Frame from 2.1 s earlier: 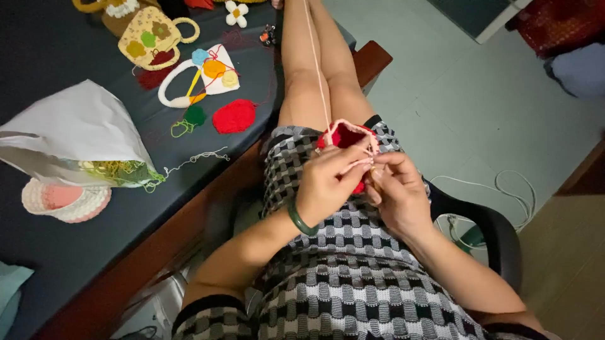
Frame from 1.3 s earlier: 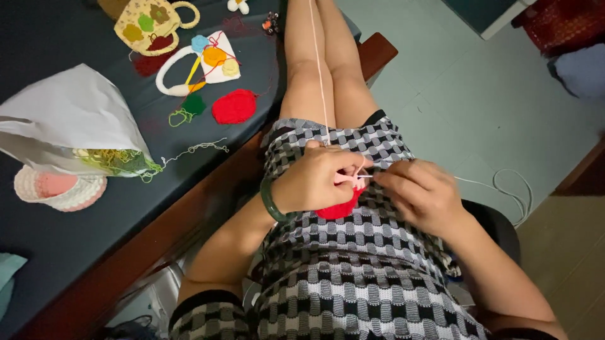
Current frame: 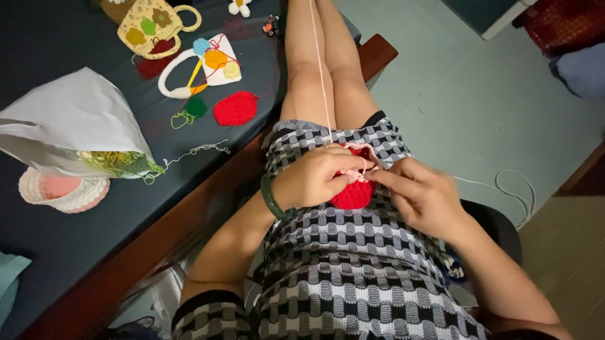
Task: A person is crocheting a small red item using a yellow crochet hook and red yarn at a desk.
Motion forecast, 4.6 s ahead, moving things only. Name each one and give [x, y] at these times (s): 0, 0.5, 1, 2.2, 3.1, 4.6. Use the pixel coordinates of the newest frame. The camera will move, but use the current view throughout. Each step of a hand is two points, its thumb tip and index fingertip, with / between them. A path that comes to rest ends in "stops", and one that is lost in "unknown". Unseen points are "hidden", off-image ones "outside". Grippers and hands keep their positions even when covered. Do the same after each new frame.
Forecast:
red crocheted pouch with pink rim: [353, 181] [355, 175] [352, 146] [363, 168] [358, 177] [360, 168]
yellow crochet hook: [378, 176] [388, 172] hidden [390, 169] [398, 175] hidden
left hand: [353, 176]/[368, 166] [361, 173]/[375, 157] [381, 164]/[378, 141] [372, 167]/[380, 155] [362, 174]/[373, 161] [360, 166]/[368, 160]
right hand: [392, 185]/[374, 175] [394, 188]/[377, 173] [384, 166]/[380, 148] [390, 174]/[379, 156] [395, 186]/[377, 174] [393, 178]/[375, 165]

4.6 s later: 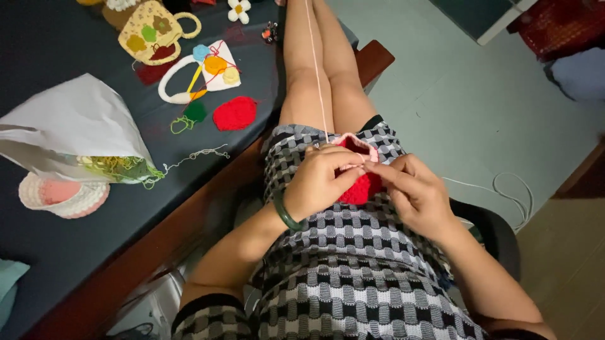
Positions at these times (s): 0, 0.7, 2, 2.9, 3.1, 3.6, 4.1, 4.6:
red crocheted pouch with pink rim: [357, 172] [354, 159] [342, 203] [343, 205] [348, 198] [354, 189] stops
yellow crochet hook: hidden hidden [371, 188] [380, 196] [382, 191] [385, 186] [386, 189] hidden
pink yarn strand: [318, 77] [312, 74] [309, 86] [315, 88] [318, 84] stops
left hand: [357, 169]/[366, 163] [369, 174]/[377, 167] [352, 197]/[368, 178] [351, 199]/[369, 186] [357, 188]/[371, 173] [354, 188]/[367, 170] [352, 183]/[373, 173] [349, 187]/[372, 176]
right hand: [390, 181]/[372, 168] [386, 181]/[376, 168] [388, 190]/[377, 188] [386, 201]/[381, 197] [383, 194]/[373, 182] [388, 191]/[373, 179] [393, 194]/[375, 183] [390, 195]/[374, 186]

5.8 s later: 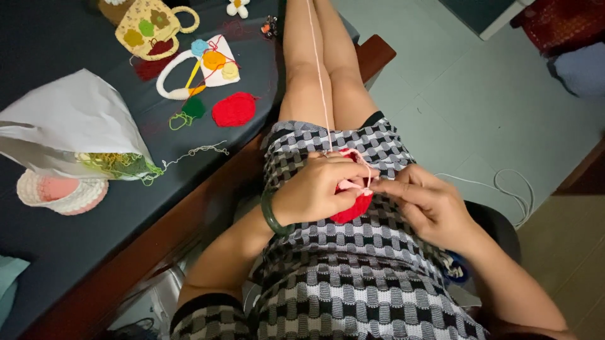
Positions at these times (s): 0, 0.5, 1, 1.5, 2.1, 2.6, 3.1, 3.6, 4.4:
red crocheted pouch with pink rim: [351, 192] [352, 191] [352, 160] [356, 149] [351, 156] [350, 149] [360, 173] [349, 196] [346, 201]
yellow crochet hook: hidden [397, 190] hidden hidden hidden hidden hidden [377, 175] [382, 189]
pink yarn strand: [320, 80] [321, 80] [325, 69] [326, 66] [310, 67] [315, 68] [327, 73] [316, 75] [322, 74]
left hand: [357, 188]/[375, 174] [358, 189]/[374, 174] [366, 176]/[374, 161] [379, 168]/[380, 149] [356, 173]/[366, 168] [361, 166]/[367, 161] [375, 178]/[377, 165] [358, 186]/[371, 159] [347, 196]/[369, 182]
right hand: [399, 196]/[376, 185] [402, 202]/[378, 189] [395, 189]/[378, 172] [386, 175]/[381, 161] [400, 183]/[380, 168] [387, 176]/[371, 162] [383, 184]/[375, 172] [394, 180]/[384, 177] [389, 191]/[381, 188]

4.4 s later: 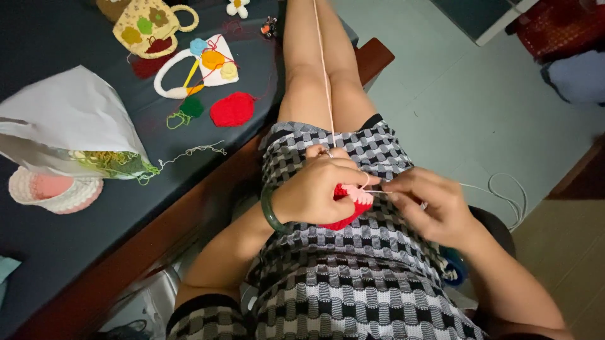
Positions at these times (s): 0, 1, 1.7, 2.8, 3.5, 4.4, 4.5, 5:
red crocheted pouch with pink rim: [347, 204] [357, 237] [350, 204] [352, 186] [353, 191] [344, 198] [346, 197] [350, 190]
yellow crochet hook: [383, 193] hidden hidden hidden hidden [373, 186] [381, 190] [369, 182]
pink yarn strand: [325, 77] [324, 93] [318, 76] [332, 74] [321, 81] [322, 82] [323, 81] [323, 76]
left hand: [349, 199]/[370, 185] [368, 225]/[372, 224] [353, 192]/[355, 193] [361, 179]/[365, 176] [367, 176]/[371, 155] [348, 191]/[365, 181] [347, 192]/[366, 182] [366, 182]/[357, 180]
right hand: [390, 195]/[382, 192] [421, 217]/[391, 216] [399, 200]/[378, 192] [390, 187]/[371, 173] [381, 178]/[371, 165] [396, 189]/[382, 187] [391, 191]/[378, 190] [376, 183]/[374, 180]

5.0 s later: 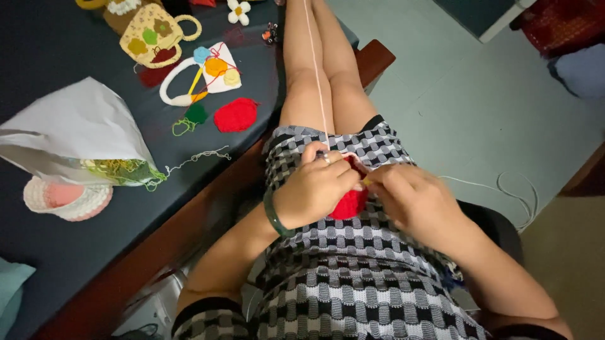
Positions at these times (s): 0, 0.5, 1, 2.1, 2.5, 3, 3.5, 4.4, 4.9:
red crocheted pouch with pink rim: [348, 192] [332, 189] [346, 166] [336, 133] [334, 129] [334, 134] [335, 154] stops
yellow crochet hook: [367, 183] [355, 233] [387, 146] [361, 92] [359, 87] [361, 99] [361, 152] stops
pink yarn strand: [317, 80] [304, 85] [297, 74] [299, 59] [298, 57] [297, 57] [311, 73] [295, 69] [302, 69]
left hand: [364, 184]/[355, 181] [325, 202]/[326, 205] [343, 158]/[339, 165] [328, 109]/[331, 115] [328, 103]/[326, 114] [327, 111]/[327, 123] [325, 151]/[324, 157] stops
right hand: [374, 184]/[372, 181] [348, 212]/[333, 191] [366, 161]/[366, 152] [397, 96]/[372, 91] [395, 107]/[371, 108] [391, 109]/[369, 108] [357, 162]/[355, 162] [363, 164]/[358, 161] [365, 163]/[359, 161]

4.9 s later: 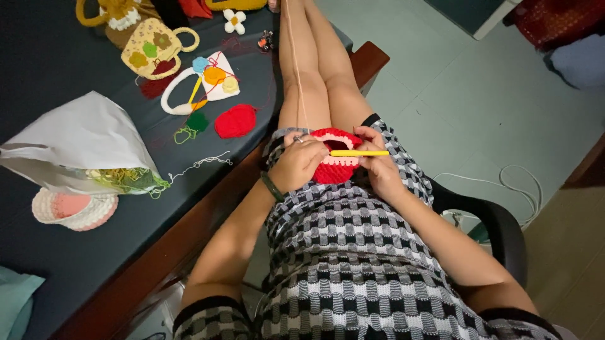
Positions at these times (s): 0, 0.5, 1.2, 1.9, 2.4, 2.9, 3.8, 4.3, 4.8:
red crocheted pouch with pink rim: [335, 158] [350, 206] [329, 163] [332, 172] [333, 171] [337, 172] [328, 171] stops
yellow crochet hook: [358, 153] [399, 216] [366, 151] [357, 162] [360, 166] [368, 167] stops
pink yarn strand: [298, 76] [304, 86] [289, 76] [291, 88] [290, 86] [290, 84] [270, 121] [187, 115] [160, 118]
left hand: [325, 152]/[325, 157] [348, 203]/[339, 215] [331, 157]/[327, 158] [339, 174]/[342, 161] [341, 174]/[341, 167] [340, 174]/[340, 166] [264, 110]/[269, 110] [138, 111]/[150, 108] [102, 119]/[114, 120]
right hand: [363, 164]/[358, 162] [392, 209]/[384, 211] [411, 139]/[391, 119] [356, 168]/[355, 161] [358, 167]/[356, 163] [375, 172]/[371, 165] [352, 182]/[346, 176] [349, 181]/[345, 174] [349, 180]/[340, 170]

